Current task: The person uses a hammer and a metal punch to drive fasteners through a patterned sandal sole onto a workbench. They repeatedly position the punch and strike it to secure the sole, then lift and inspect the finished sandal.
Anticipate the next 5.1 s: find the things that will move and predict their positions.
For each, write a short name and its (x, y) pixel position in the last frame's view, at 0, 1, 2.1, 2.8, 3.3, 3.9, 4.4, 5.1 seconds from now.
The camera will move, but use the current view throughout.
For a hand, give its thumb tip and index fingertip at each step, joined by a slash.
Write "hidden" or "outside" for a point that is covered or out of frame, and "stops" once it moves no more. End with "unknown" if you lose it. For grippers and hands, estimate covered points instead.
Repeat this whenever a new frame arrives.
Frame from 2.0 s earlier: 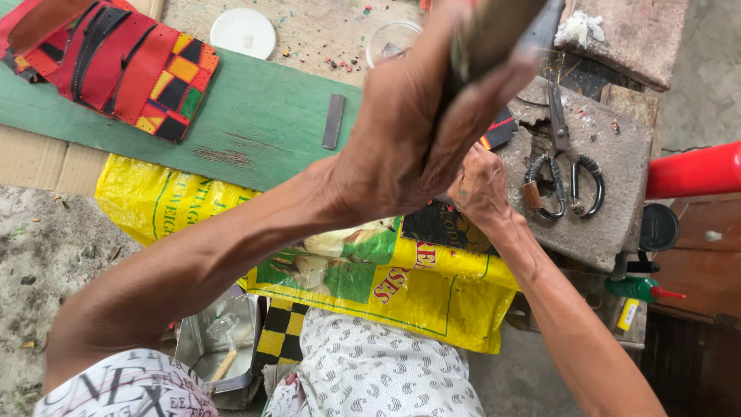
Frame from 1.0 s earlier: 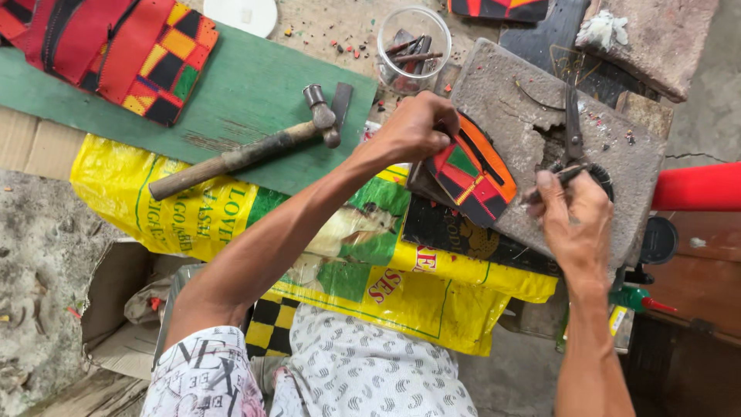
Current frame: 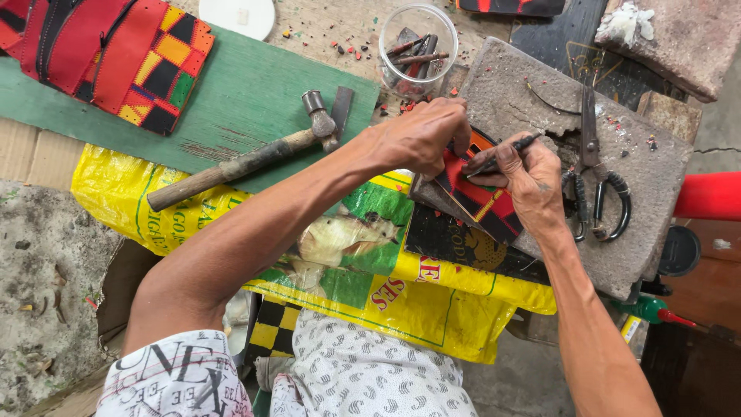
ball-peen hammer with wooden handle: (262, 156) (261, 160) (456, 174) (423, 167) (415, 159) (487, 153) (409, 171) (444, 152)
slim dark metal punch: (499, 155) (473, 169) (467, 160) (480, 159) (474, 165) (465, 165) (480, 163) (489, 175)
orange-edged patchwork leather piece: (477, 183) (492, 192) stops
left hand: (435, 167)/(458, 144) (308, 170)/(283, 135) (450, 177)/(421, 169) (414, 174)/(389, 160) (417, 170)/(389, 154) (476, 164)/(439, 156) (402, 186)/(375, 179) (432, 166)/(409, 162)
right hand: (502, 143)/(495, 153) (461, 164)/(462, 169) (451, 164)/(455, 166) (459, 161)/(468, 166) (458, 166)/(463, 169) (453, 171)/(461, 172) (468, 163)/(474, 165) (476, 173)/(477, 174)

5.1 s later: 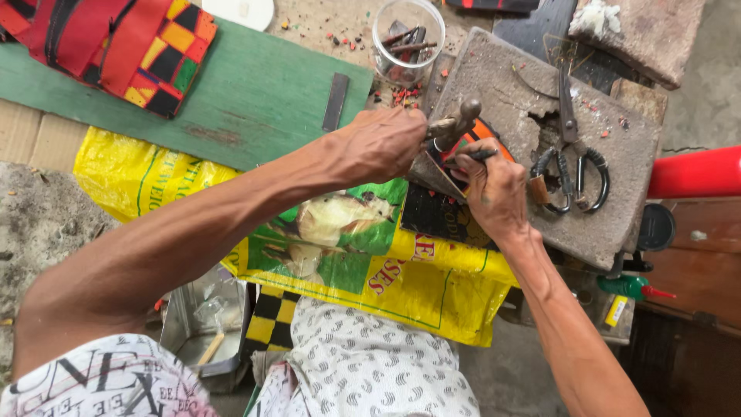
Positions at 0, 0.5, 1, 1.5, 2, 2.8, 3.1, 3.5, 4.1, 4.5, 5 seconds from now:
ball-peen hammer with wooden handle: (431, 130) (410, 114) (448, 137) (461, 31) (387, 98) (402, 99) (395, 98) (376, 91) (420, 101) (438, 108) (431, 104)
slim dark metal punch: (475, 155) (468, 154) (461, 155) (461, 150) (452, 127) (463, 146) (460, 139) (464, 139) (458, 139) (453, 141) (462, 138)
orange-edged patchwork leather piece: (472, 151) (472, 151) (472, 151) (472, 151) (472, 151) (453, 130) (463, 131) stops
left hand: (421, 148)/(399, 145) (413, 134)/(387, 121) (448, 160)/(416, 153) (489, 79)/(461, 71) (405, 128)/(381, 118) (426, 127)/(405, 110) (420, 111)/(395, 112) (399, 110)/(364, 116) (427, 122)/(396, 127) (441, 128)/(417, 119) (415, 135)/(391, 128)
right hand: (462, 153)/(463, 156) (454, 153)/(461, 157) (456, 155)/(456, 142) (451, 151)/(459, 151) (444, 140)/(440, 144) (450, 139)/(450, 144) (449, 136)/(450, 142) (453, 135)/(454, 142) (444, 135)/(450, 143) (440, 142)/(450, 145) (446, 144)/(451, 146)

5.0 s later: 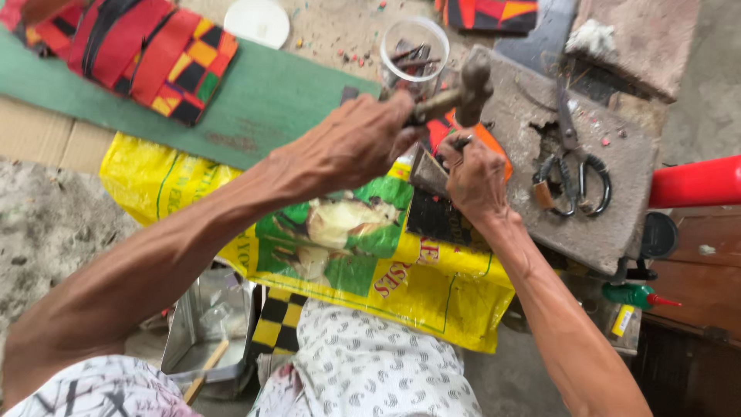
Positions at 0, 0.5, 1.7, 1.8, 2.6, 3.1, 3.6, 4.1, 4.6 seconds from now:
ball-peen hammer with wooden handle: (426, 109) (410, 130) (403, 146) (408, 143) (422, 117) (394, 102) (439, 94) (454, 102) (430, 116)
slim dark metal punch: (457, 144) (470, 149) (605, 54) (605, 57) (470, 149) (468, 137) (458, 140) stops
left hand: (412, 138)/(389, 133) (402, 148)/(381, 145) (393, 158)/(377, 154) (399, 158)/(382, 152) (416, 133)/(396, 131) (394, 119)/(364, 122) (435, 118)/(403, 115) (449, 129)/(417, 120) (423, 139)/(399, 131)
right hand: (442, 149)/(447, 151) (457, 142)/(460, 150) (603, 41)/(597, 44) (598, 49)/(598, 52) (461, 142)/(463, 146) (455, 133)/(457, 138) (445, 137)/(453, 138) stops

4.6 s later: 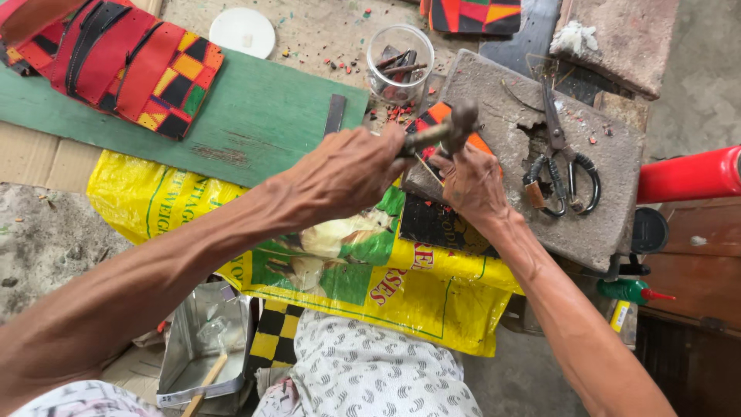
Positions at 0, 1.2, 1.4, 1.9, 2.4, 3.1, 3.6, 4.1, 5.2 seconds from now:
ball-peen hammer with wooden handle: (417, 140) (421, 145) (422, 137) (394, 111) (455, 139) (414, 129) (412, 151) (412, 151) (443, 152)
slim dark metal punch: (446, 155) (475, 158) (465, 158) (461, 157) (455, 159) (455, 153) (470, 160) (465, 160) hidden
left hand: (411, 163)/(387, 155) (396, 157)/(386, 154) (401, 141)/(385, 155) (394, 127)/(371, 127) (453, 160)/(425, 147) (394, 158)/(377, 158) (385, 165)/(378, 161) (389, 167)/(382, 160) (443, 172)/(420, 153)
right hand: (436, 157)/(444, 151) (460, 153)/(460, 155) (454, 155)/(457, 159) (448, 155)/(454, 157) (447, 160)/(449, 153) (442, 162)/(447, 159) (460, 156)/(463, 158) (455, 158)/(457, 159) (450, 161)/(461, 169)

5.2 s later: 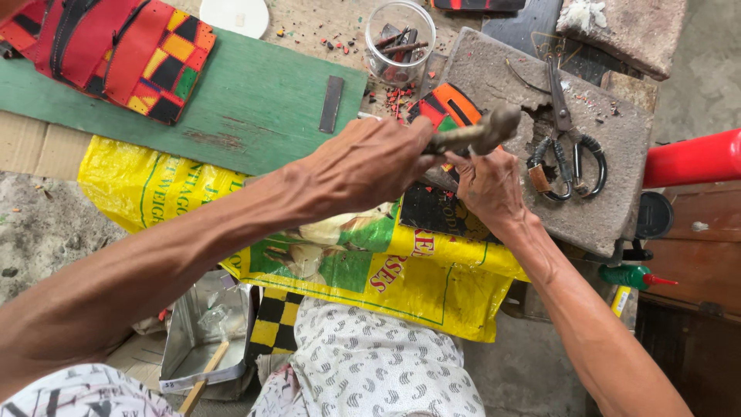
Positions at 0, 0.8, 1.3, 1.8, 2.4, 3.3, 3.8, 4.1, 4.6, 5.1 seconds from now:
ball-peen hammer with wooden handle: (445, 140) (443, 132) (416, 149) (414, 143) (412, 141) (454, 122) (422, 127) (410, 142) (276, 162) (271, 160)
slim dark metal punch: hidden hidden (478, 147) (478, 154) (467, 156) (465, 156) (468, 146) (480, 136) (553, 178) (520, 174)
left hand: (445, 162)/(420, 142) (444, 150)/(415, 146) (394, 162)/(385, 156) (396, 160)/(384, 153) (405, 158)/(391, 146) (447, 153)/(418, 143) (407, 150)/(385, 148) (398, 156)/(384, 145) (313, 168)/(303, 132) (425, 115)/(418, 98)
right hand: (453, 150)/(464, 157) (451, 151)/(458, 149) (465, 142)/(469, 145) (471, 151)/(468, 154) (455, 154)/(463, 157) (455, 159)/(462, 154) (455, 152)/(463, 147) (460, 129)/(463, 133) (552, 169)/(544, 173) (516, 162)/(509, 167)

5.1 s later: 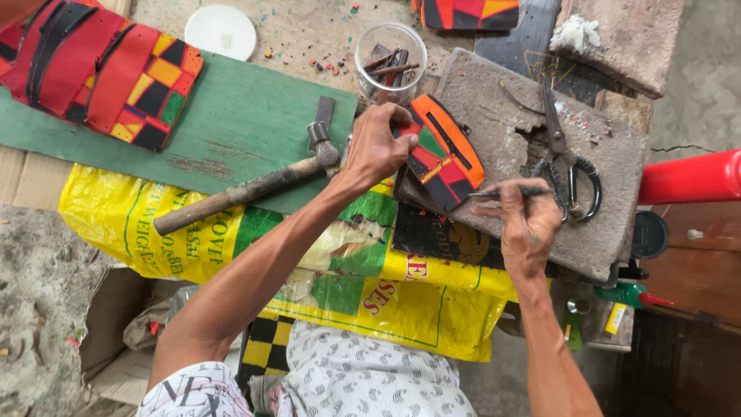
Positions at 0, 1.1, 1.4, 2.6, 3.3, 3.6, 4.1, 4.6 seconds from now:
ball-peen hammer with wooden handle: (261, 186) (261, 186) (261, 186) (322, 148) (474, 159) (465, 170) (403, 150) (413, 133)
slim dark metal punch: (512, 192) (475, 185) (468, 182) (466, 179) (464, 178) (463, 180) (462, 176) (472, 168)
orange-edged patchwork leather piece: (438, 152) (432, 135) (430, 138) (438, 143) (438, 143) (438, 143) (438, 143) (431, 133)
left hand: (416, 131)/(409, 113) (436, 171)/(401, 112) (435, 172)/(400, 114) (334, 161)/(319, 163) (460, 185)/(427, 174) (462, 180)/(429, 172) (390, 169)/(375, 167) (401, 139)/(387, 149)
right hand: (507, 180)/(501, 185) (464, 182)/(466, 180) (459, 178)/(462, 178) (448, 179)/(460, 177) (450, 181)/(458, 176) (451, 181)/(460, 183) (449, 180)/(459, 177) (460, 167)/(463, 166)

